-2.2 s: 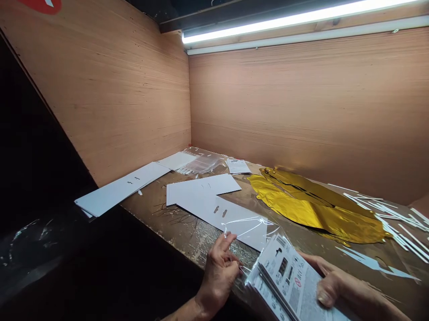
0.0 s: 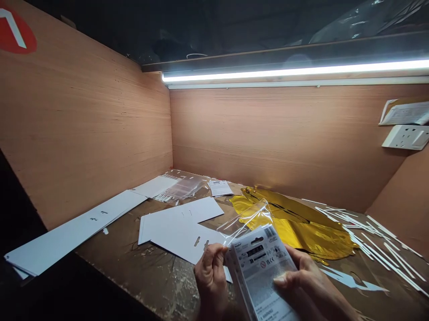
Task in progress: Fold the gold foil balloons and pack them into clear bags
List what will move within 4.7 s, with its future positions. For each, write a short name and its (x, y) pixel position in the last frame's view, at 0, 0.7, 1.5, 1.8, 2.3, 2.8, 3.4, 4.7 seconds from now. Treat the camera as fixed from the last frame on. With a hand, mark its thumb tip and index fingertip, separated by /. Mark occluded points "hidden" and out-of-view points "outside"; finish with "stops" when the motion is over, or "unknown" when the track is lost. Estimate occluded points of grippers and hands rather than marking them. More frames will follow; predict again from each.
stack of printed balloon packets: (265, 276) (267, 276) (270, 275) (282, 275) (304, 291) (302, 287) (299, 278) (298, 272)
clear plastic bag: (251, 232) (253, 228) (261, 223) (274, 218) (297, 228) (300, 244) (295, 246) (298, 262)
left hand: (224, 251)/(227, 253) (225, 250)/(227, 255) (229, 248)/(233, 244) (248, 259)/(246, 255) (304, 281)/(287, 248) (292, 293)/(289, 267) (287, 284)/(286, 264) (293, 279)/(288, 247)
right hand: (286, 282)/(265, 249) (284, 278)/(267, 250) (285, 273)/(274, 249) (301, 275)/(298, 253) (318, 303)/(313, 273) (329, 291)/(335, 257) (322, 291)/(312, 270) (331, 287)/(317, 259)

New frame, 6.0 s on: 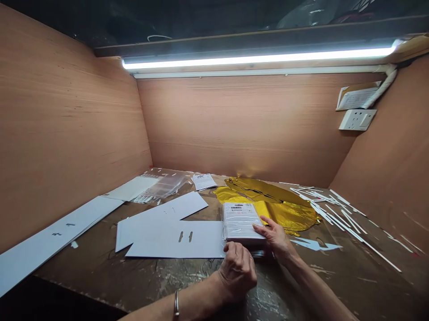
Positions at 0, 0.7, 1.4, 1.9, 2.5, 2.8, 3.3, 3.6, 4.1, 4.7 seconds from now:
stack of printed balloon packets: (243, 223) (233, 222) (231, 221) (223, 219) (222, 217) (221, 216) (222, 224) (222, 222) stops
clear plastic bag: (241, 237) (232, 236) (231, 237) (224, 232) (221, 233) (221, 234) (228, 243) (228, 245) (226, 237) (226, 238)
left hand: (249, 258)/(245, 255) (246, 275)/(242, 271) (251, 277)/(244, 278) (257, 278)/(247, 278) (257, 277)/(246, 280) (253, 280)/(245, 282) (250, 276)/(243, 278) (195, 206)/(193, 207) (210, 200)/(202, 198) (262, 286)/(247, 276)
right hand: (254, 223)/(259, 216) (242, 235)/(238, 233) (245, 236)/(243, 239) (239, 230)/(235, 234) (235, 233)/(232, 238) (235, 230)/(229, 234) (248, 231)/(247, 227) (247, 198)/(242, 198) (233, 196)/(228, 196) (244, 236)/(239, 229)

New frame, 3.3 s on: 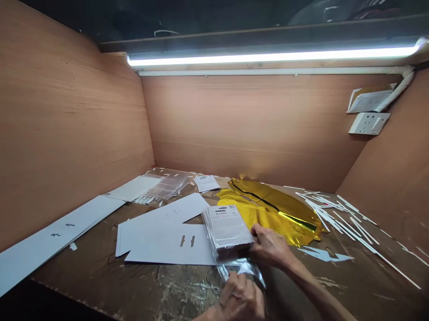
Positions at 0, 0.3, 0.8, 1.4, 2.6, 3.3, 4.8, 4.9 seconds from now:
left hand: (259, 289)/(250, 290) (200, 210)/(196, 210) (215, 204)/(206, 200) (273, 303)/(255, 288) unknown
right hand: (255, 237)/(253, 233) (254, 203)/(248, 202) (239, 200)/(233, 199) (252, 244)/(246, 236) (291, 277)/(290, 286) (276, 274)/(269, 282) unknown

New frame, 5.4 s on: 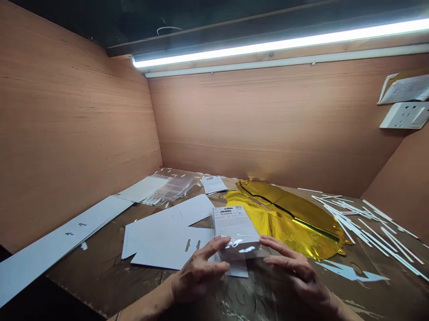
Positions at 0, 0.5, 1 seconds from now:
stack of printed balloon packets: (235, 229) (242, 215) (238, 245)
clear plastic bag: (237, 241) (241, 215) (238, 243)
left hand: (219, 271)/(232, 271) (213, 197)/(220, 200) (208, 222)/(212, 233)
right hand: (278, 268)/(266, 264) (274, 199)/(268, 200) (265, 221)/(260, 231)

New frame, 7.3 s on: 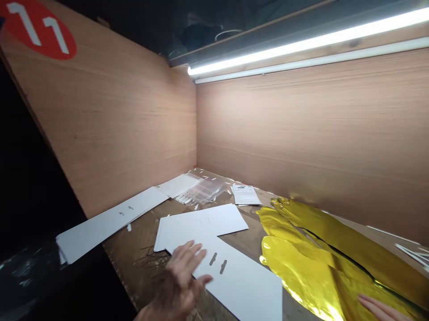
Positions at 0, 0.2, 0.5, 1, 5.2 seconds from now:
gold foil balloon: (325, 281) (325, 281) (325, 281) (338, 298) (291, 297)
long white card with hang slots: (221, 267) (221, 267) (210, 235) (207, 225) (207, 225)
left hand: (200, 272)/(202, 254) (248, 283)/(252, 248) (231, 233)/(234, 217) (280, 229)/(279, 223) (235, 217)/(236, 219)

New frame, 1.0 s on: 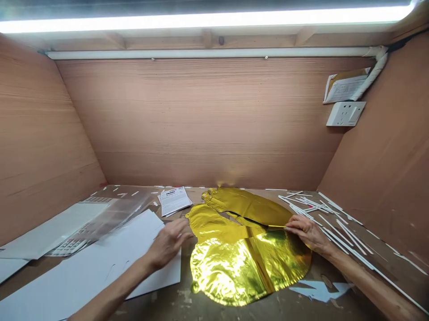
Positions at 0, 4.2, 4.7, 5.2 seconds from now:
gold foil balloon: (247, 263) (213, 297) (217, 303) outside
left hand: (192, 233)/(194, 224) (135, 249)/(138, 251) (134, 253)/(139, 251) (159, 293)/(168, 265)

